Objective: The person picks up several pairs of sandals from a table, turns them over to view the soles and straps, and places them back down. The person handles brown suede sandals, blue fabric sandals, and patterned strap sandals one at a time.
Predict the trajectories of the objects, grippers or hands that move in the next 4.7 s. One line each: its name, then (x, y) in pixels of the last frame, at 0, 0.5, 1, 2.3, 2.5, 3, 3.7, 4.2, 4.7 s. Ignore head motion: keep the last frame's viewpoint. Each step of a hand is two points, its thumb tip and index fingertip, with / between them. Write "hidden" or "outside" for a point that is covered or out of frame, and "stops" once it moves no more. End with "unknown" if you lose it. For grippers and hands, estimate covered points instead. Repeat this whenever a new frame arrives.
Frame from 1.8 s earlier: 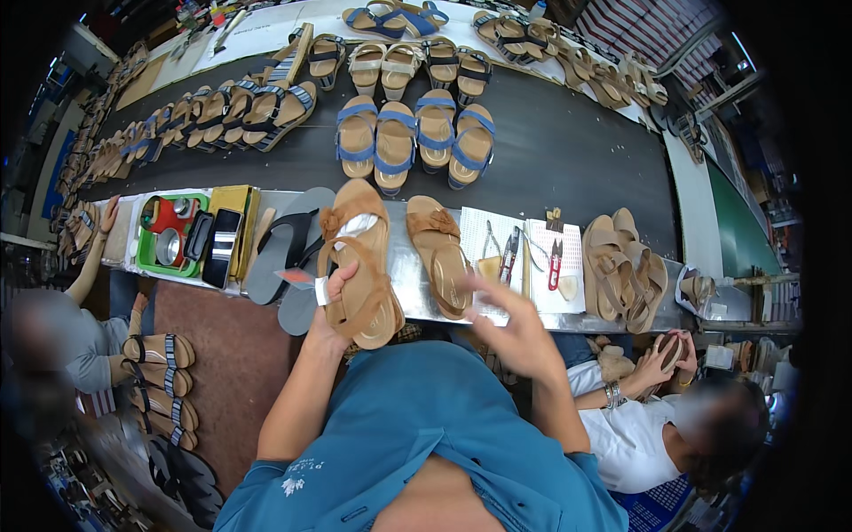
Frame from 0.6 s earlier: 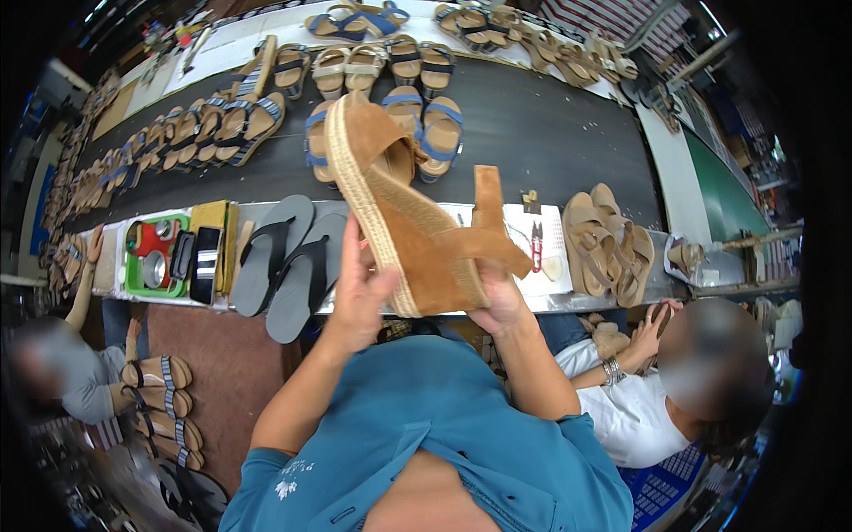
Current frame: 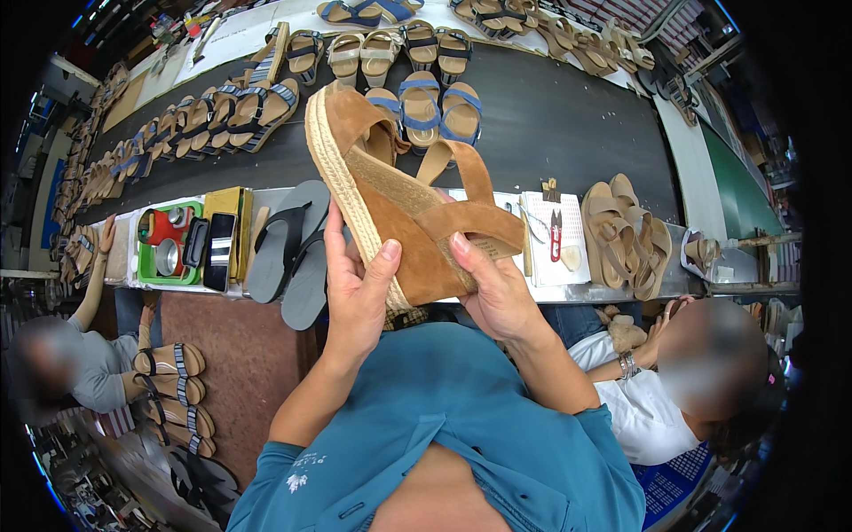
brown suede wedge sandal: (397, 206) (394, 217) (404, 221) (398, 175) (382, 178) (386, 188) (421, 184) (392, 189) (377, 219)
left hand: (392, 242)/(348, 193) (373, 237)/(359, 201) (371, 235)/(366, 204) (350, 198)/(374, 177) (343, 201)/(356, 168) (343, 210)/(358, 181) (357, 210)/(411, 192) (339, 210)/(386, 192) (341, 236)/(370, 225)
right hand: (455, 234)/(434, 197) (454, 240)/(418, 216) (460, 239)/(428, 219) (470, 182)/(449, 185) (462, 184)/(455, 190) (459, 181)/(454, 199) (532, 161)/(490, 183) (484, 262)/(486, 265) (476, 283)/(480, 279)

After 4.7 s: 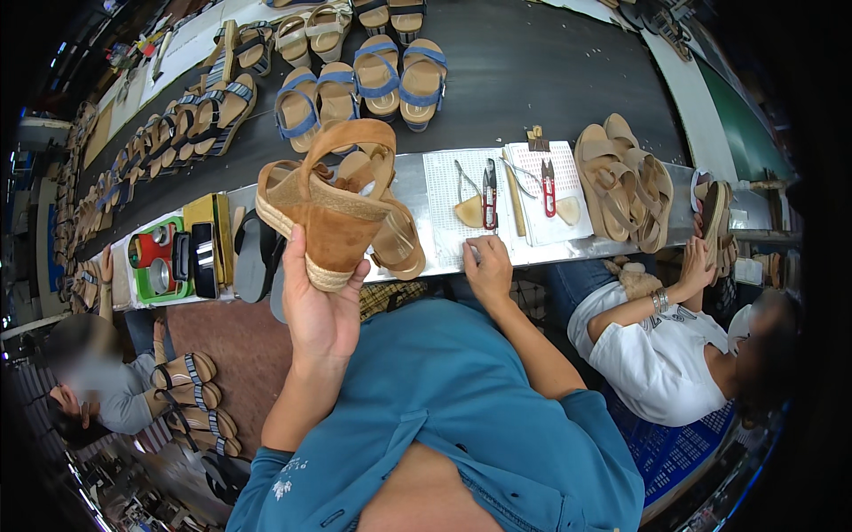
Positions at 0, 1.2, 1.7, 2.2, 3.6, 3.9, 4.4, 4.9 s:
brown suede wedge sandal: (328, 206) (271, 213) (271, 217) (258, 227) (260, 226) (258, 219) (296, 220) (346, 183)
left hand: (288, 235)/(319, 215) (243, 247)/(263, 210) (257, 256)/(239, 219) (256, 262)/(230, 227) (249, 260)/(225, 221) (248, 256)/(234, 214) (266, 201)/(318, 170) (199, 268)/(229, 253)
right hand: (466, 248)/(470, 243) (467, 233)/(469, 230) (369, 216)/(368, 188) (339, 215)/(348, 208) (342, 226)/(340, 222) (344, 224)/(339, 221) (341, 290)/(342, 186) (383, 193)/(391, 128)

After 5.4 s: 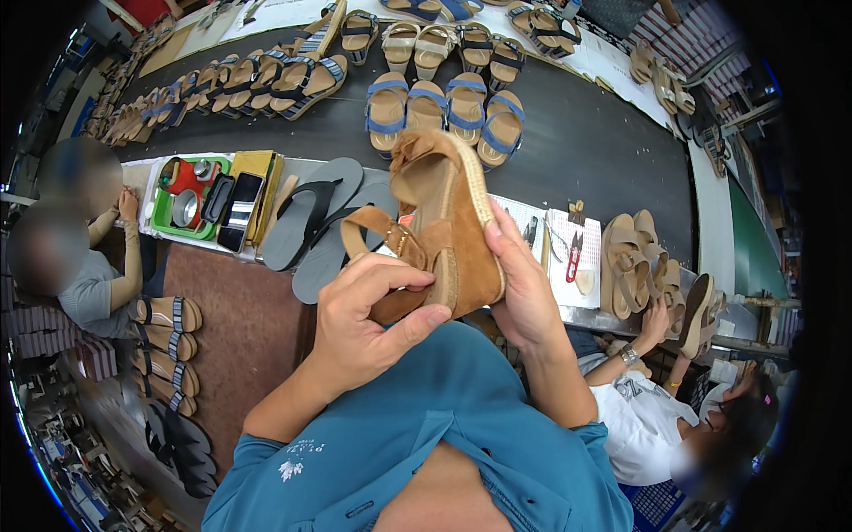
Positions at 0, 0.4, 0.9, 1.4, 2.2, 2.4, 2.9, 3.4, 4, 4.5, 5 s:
brown suede wedge sandal: (446, 226) (446, 213) (425, 214) (426, 229) (454, 208) (450, 220) (407, 273) (391, 275) (411, 268) (401, 267) (407, 218)
left hand: (445, 315)/(423, 273) (391, 295)/(380, 275) (414, 250)/(409, 226) (361, 211)/(336, 180) (464, 230)/(380, 129) (435, 197)/(385, 126) (376, 202)/(374, 160) (356, 209)/(353, 161) (417, 226)/(397, 157) (417, 219)/(393, 157) (395, 169)/(350, 120)
right hand: (493, 221)/(476, 192) (479, 239)/(483, 192) (460, 282)/(484, 207) (473, 281)/(479, 211) (458, 283)/(503, 213) (457, 293)/(498, 226) (506, 288)/(510, 281) (487, 280)/(494, 275) (480, 244)/(487, 235) (446, 270)/(442, 251) (424, 276)/(472, 193)

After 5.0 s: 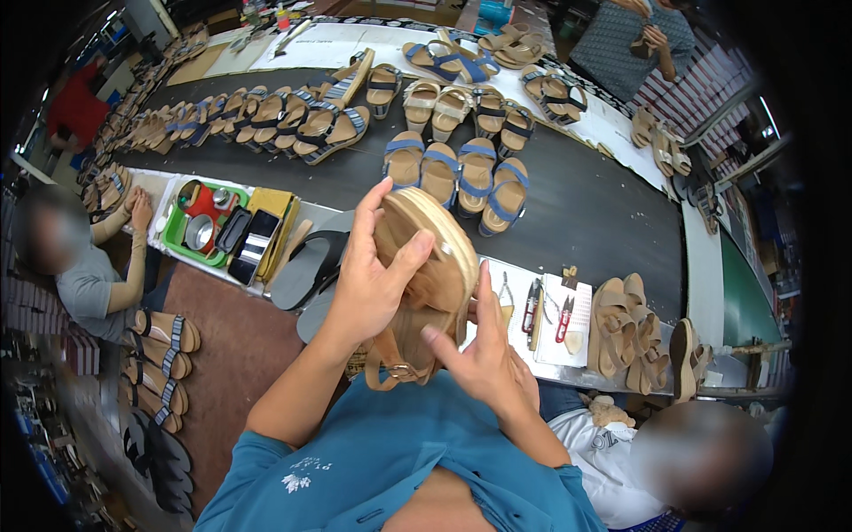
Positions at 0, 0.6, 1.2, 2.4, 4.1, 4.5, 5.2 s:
brown suede wedge sandal: (426, 282) (546, 321) (495, 281) (423, 137) (394, 33) stops
brown suede wedge sandal with tag: hidden (423, 291) (435, 277) (378, 160) (338, 35) stops
patterned strap wedge sandal: (487, 110) (487, 110) (487, 110) (487, 110) (423, 269) (419, 295) (430, 267)
patterned strap wedge sandal: (516, 126) (516, 126) (516, 126) (516, 126) (473, 292) (466, 306) (466, 297)
left hand: (423, 239)/(384, 186) (431, 303)/(404, 271) (398, 305)/(402, 268) (334, 204)/(356, 199) (409, 269)/(420, 253) (409, 321)/(412, 310) (396, 327)/(392, 302)
right hand: (434, 333)/(483, 264) (578, 294)/(529, 268) (514, 280)/(490, 282) (381, 80)/(394, 83) (471, 272)/(484, 282) (437, 333)/(452, 346) (464, 338)/(458, 296)

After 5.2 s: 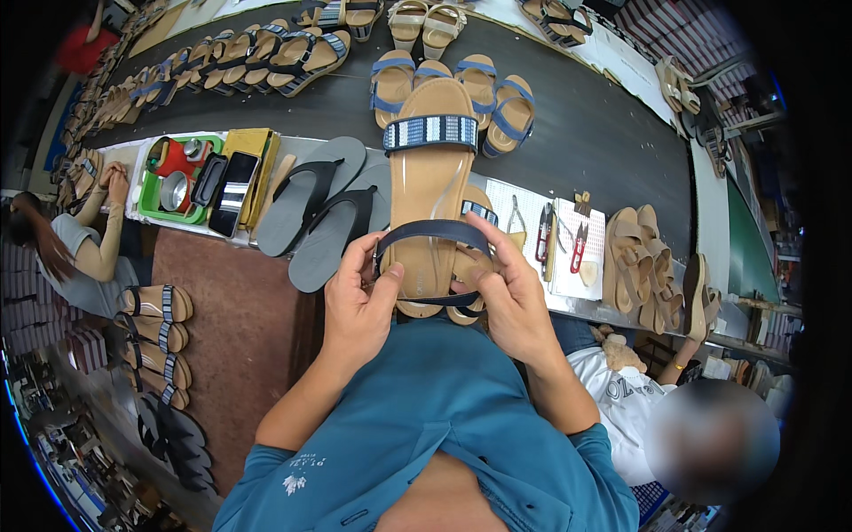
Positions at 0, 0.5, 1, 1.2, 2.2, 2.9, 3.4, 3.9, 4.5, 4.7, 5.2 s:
patterned strap wedge sandal: (429, 193) (447, 228) (442, 239) (441, 243) (324, 249) (311, 264) (305, 286) (337, 242) (322, 243) (319, 240) (281, 249)
left hand: (397, 263)/(390, 234) (401, 285)/(396, 246) (392, 272)/(391, 238) (387, 267)/(396, 235) (319, 230)/(384, 238) (280, 258)/(344, 244) (268, 286)/(330, 263) (265, 285)/(317, 247) (255, 288)/(296, 246) (252, 290)/(291, 246) (227, 307)/(261, 249)
right hand: (478, 272)/(468, 222) (488, 282)/(477, 234) (482, 269)/(468, 242) (464, 289)/(468, 247) (471, 346)/(478, 301) (501, 197)/(504, 185) (497, 196)/(501, 190) (504, 196)/(513, 179) (495, 186)/(500, 175) (494, 183)/(498, 175) (500, 137)/(496, 130)

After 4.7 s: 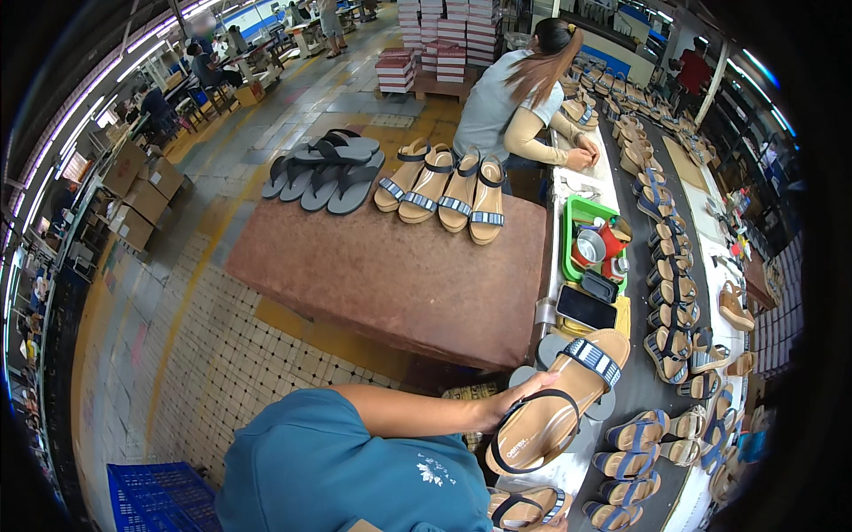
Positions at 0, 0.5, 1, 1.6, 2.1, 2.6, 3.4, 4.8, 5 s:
patterned strap wedge sandal: (559, 402) (572, 377) (577, 371) (585, 371) (561, 421) (533, 457) (586, 512) (524, 470) (539, 468)
patterned strap wedge sandal: (528, 508) (528, 508) (528, 508) (528, 508) (528, 508) (533, 516) outside outside outside
left hand: (560, 375)/(578, 399) (555, 356)/(579, 374) (552, 345)/(581, 373) (558, 354)/(579, 371) (570, 390)/(569, 424) (552, 450)/(535, 461) (561, 527)/(574, 530) (534, 463)/(545, 451) (549, 464)/(551, 461)
right hand: (559, 509)/(564, 511) (615, 517)/(618, 512) (542, 464)/(558, 461) (539, 439)/(552, 433) (527, 525)/outside outside outside outside/(546, 523) outside/(545, 522)

